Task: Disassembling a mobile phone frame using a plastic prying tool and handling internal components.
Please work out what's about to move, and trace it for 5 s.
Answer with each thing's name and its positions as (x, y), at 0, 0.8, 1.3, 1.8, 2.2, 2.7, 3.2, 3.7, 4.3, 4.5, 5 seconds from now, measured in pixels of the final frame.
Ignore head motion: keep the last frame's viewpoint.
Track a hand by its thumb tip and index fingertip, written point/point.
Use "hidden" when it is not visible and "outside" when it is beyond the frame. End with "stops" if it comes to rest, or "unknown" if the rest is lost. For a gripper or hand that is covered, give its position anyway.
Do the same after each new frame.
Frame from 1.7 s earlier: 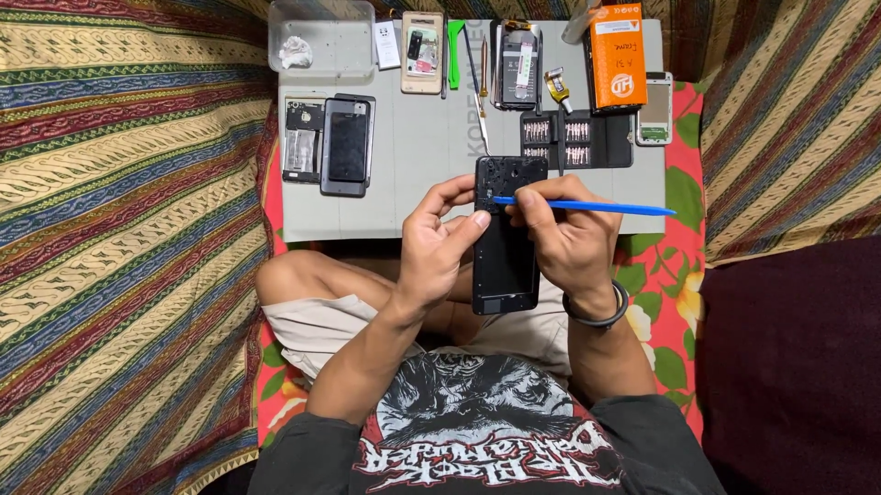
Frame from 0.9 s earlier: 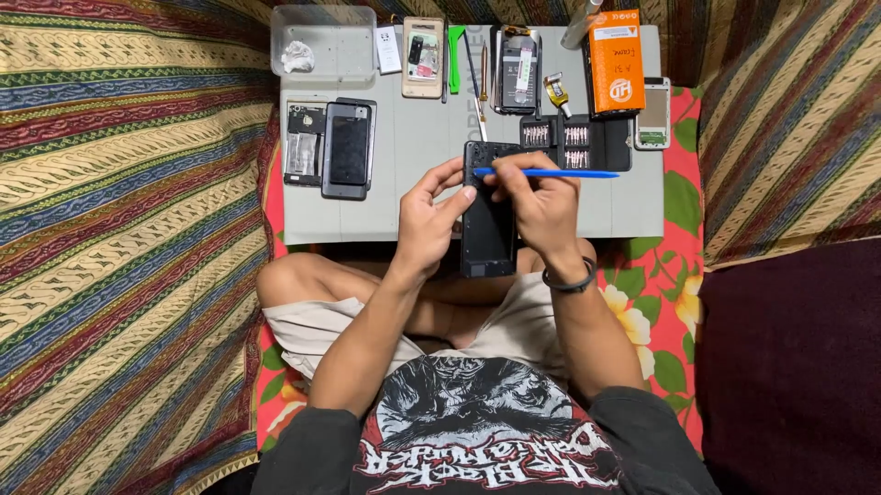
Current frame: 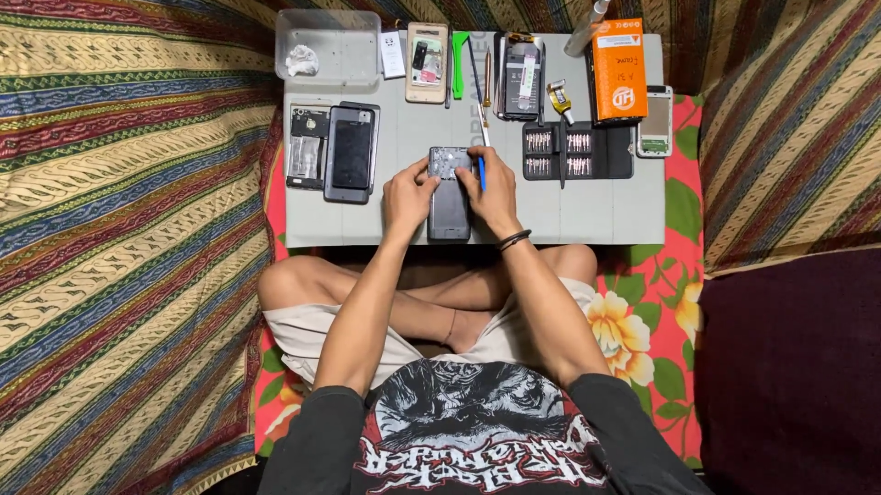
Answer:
blue plastic prying tool: (482, 172) (473, 167) (473, 176) (475, 174) (503, 166) (510, 159) (517, 153) stops
metal tweezers: (483, 128) (483, 128) (483, 128) (483, 128) (483, 128) (483, 128) (483, 138) (492, 140) (472, 175) stops
right hand: (457, 169)/(471, 153) (457, 172)/(470, 153) (455, 172)/(467, 154) (454, 171)/(466, 153) (513, 160)/(499, 143) (512, 134)/(513, 131) (488, 157)/(496, 148) (477, 156)/(476, 148) (458, 174)/(455, 171) stops

